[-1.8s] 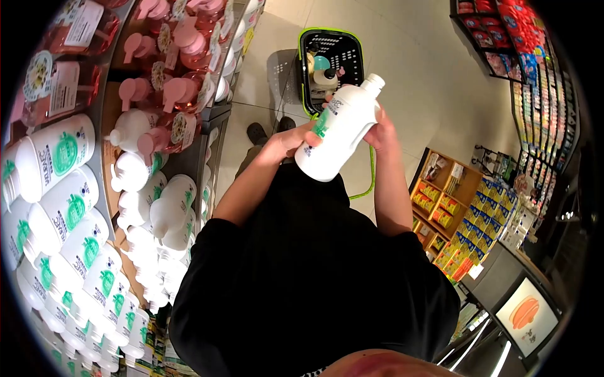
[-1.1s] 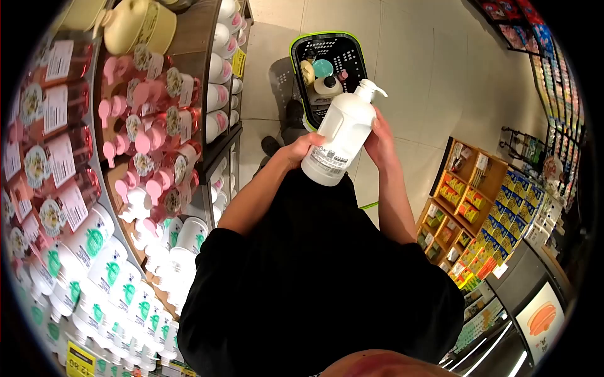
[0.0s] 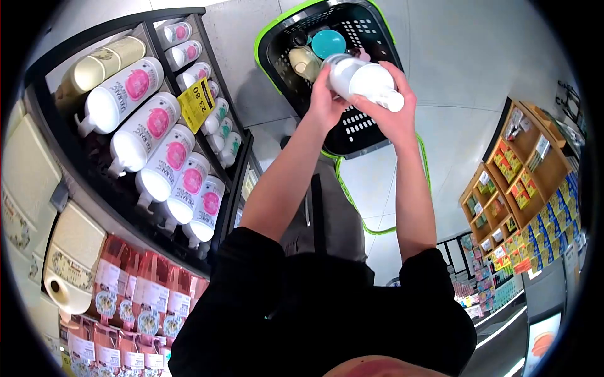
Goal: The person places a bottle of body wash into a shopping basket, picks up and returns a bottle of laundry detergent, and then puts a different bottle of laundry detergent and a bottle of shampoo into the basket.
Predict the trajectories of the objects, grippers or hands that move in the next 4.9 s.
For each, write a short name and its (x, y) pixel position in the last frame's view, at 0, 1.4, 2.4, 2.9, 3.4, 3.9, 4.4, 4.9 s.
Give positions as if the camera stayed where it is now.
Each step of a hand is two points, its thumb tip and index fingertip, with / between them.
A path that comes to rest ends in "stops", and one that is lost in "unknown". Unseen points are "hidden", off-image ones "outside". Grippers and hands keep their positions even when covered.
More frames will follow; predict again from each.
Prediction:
white pump bottle with green label: (361, 80) (336, 41) (326, 242) (333, 231) (350, 197) (281, 48) outside hidden
black shopping basket with green handle: (330, 77) (330, 77) (340, 220) (343, 213) (341, 172) (286, 71) outside outside
left hand: (325, 64)/(347, 65) (267, 200)/(270, 192) (280, 311)/(276, 303) (269, 307)/(266, 295) (297, 313)/(284, 298) (289, 311)/(264, 306) (220, 259)/(216, 251) (185, 219)/(183, 208)
right hand: (355, 98)/(379, 67) (366, 181)/(375, 169) (355, 296)/(363, 294) (339, 302)/(352, 300) (347, 293)/(359, 288) (348, 273)/(352, 266) (411, 204)/(417, 192) (490, 73)/(495, 56)

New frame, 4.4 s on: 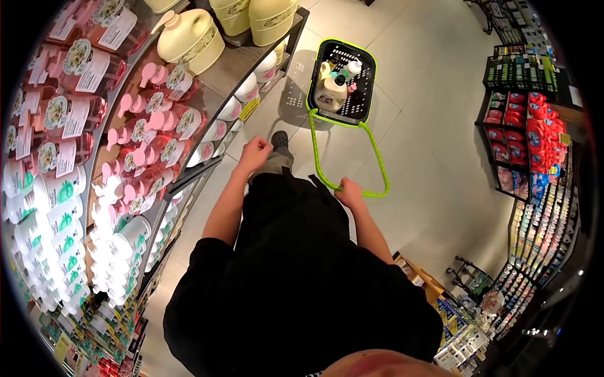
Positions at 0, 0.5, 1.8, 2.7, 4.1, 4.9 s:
white pump bottle with green label: (352, 70) (353, 44) (339, 23) stops
black shopping basket with green handle: (342, 83) (349, 59) (349, 34) stops
left hand: (270, 146)/(264, 144) (276, 123)/(270, 121) (312, 134)/(293, 139) (290, 143)/(290, 141) (305, 132)/(286, 131) (317, 128)/(296, 133)
right hand: (339, 191)/(343, 186) (381, 156)/(384, 152) (436, 81)/(433, 74) (434, 85)/(431, 79) (433, 76)/(429, 72) (433, 77)/(430, 74)

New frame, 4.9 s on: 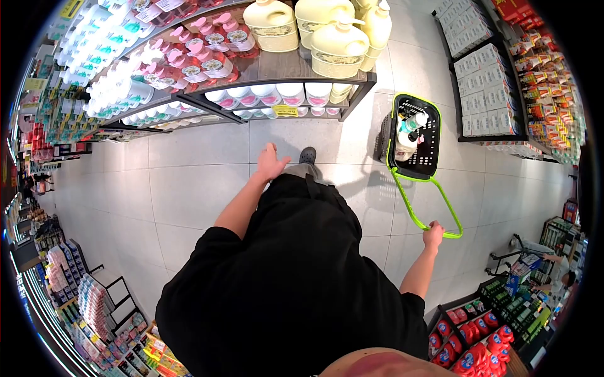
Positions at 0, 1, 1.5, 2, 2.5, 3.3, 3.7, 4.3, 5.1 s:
white pump bottle with green label: (417, 122) (419, 120) (421, 123) (427, 124) (438, 118) (440, 79) (445, 54) (452, 27) outside
black shopping basket with green handle: (415, 138) (415, 136) (418, 139) (422, 139) (433, 133) (439, 95) (442, 66) (446, 32) outside
left hand: (288, 160)/(275, 148) (266, 154)/(266, 145) (283, 157)/(278, 151) (298, 155)/(290, 161) (354, 137)/(348, 140) (411, 116)/(405, 116) (411, 108)/(406, 109) (423, 69)/(421, 72) (403, 26)/(402, 27)
right hand: (430, 231)/(431, 226) (428, 230)/(430, 225) (427, 232)/(429, 227) (422, 235)/(423, 230) (426, 235)/(426, 232) (460, 196)/(459, 190) (455, 149)/(456, 145) (464, 104)/(466, 102) (446, 42)/(449, 43)

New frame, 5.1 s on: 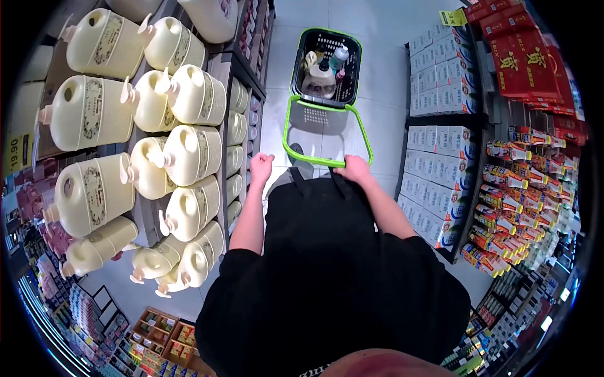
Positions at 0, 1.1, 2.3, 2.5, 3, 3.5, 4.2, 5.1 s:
white pump bottle with green label: (339, 57) outside outside outside outside outside outside outside
black shopping basket with green handle: (327, 69) outside outside outside outside outside outside outside
left hand: (272, 157)/(267, 163) (276, 83)/(274, 87) outside outside outside outside outside outside
right hand: (336, 172)/(347, 165) (369, 62)/(372, 62) outside outside outside outside outside outside

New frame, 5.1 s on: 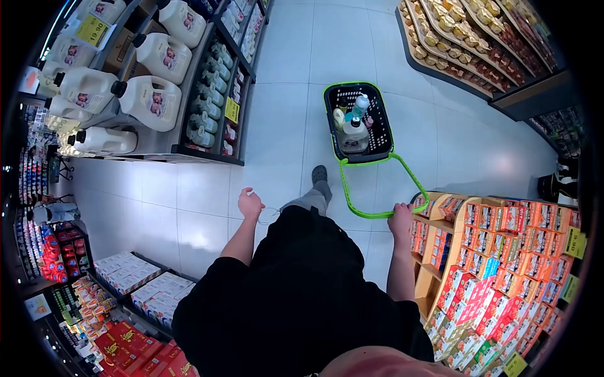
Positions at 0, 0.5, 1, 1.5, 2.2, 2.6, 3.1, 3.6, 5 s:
white pump bottle with green label: (361, 106) (350, 69) (356, 32) (339, 7) outside outside outside outside outside
black shopping basket with green handle: (359, 123) (352, 98) (345, 69) (333, 44) (318, 20) (311, 12) (305, 4) outside outside
dark blue Clear shampoo bottle: hidden hidden hidden (200, 11) (200, 11) (200, 11) (199, 12) (196, 16) outside
left hand: (252, 195)/(252, 191) (275, 152)/(275, 152) (296, 120)/(272, 120) (293, 107)/(289, 111) (259, 40)/(256, 41) (242, 20)/(237, 21) outside outside/(195, 0) outside
right hand: (394, 216)/(395, 212) (399, 167)/(399, 165) (381, 108)/(389, 103) (365, 69)/(373, 65) (339, 25)/(345, 24) (330, 12)/(334, 11) (320, 2)/(327, 3) (315, 1)/(321, 1) outside

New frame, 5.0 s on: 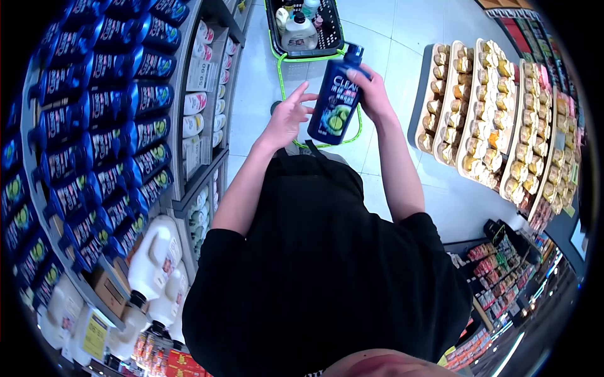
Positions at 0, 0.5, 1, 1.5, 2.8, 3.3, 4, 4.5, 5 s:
dark blue Clear shampoo bottle: (337, 98) (340, 54) (349, 62) (341, 74) (351, 83) (338, 78) (331, 79) (323, 31) (312, 41)
left hand: (309, 108)/(308, 83) (332, 71)/(328, 51) (328, 59)/(363, 75) (360, 101)/(359, 90) (354, 95)/(372, 98) (358, 98)/(352, 82) (318, 72)/(324, 75) (297, 35)/(296, 36) (292, 105)/(288, 107)
right hand: (349, 74)/(344, 68) (359, 19)/(362, 22) (392, 26)/(353, 17) (376, 51)/(364, 38) (405, 56)/(365, 43) (355, 56)/(364, 37) (347, 52)/(351, 37) (318, 29)/(323, 14) (313, 41)/(311, 34)

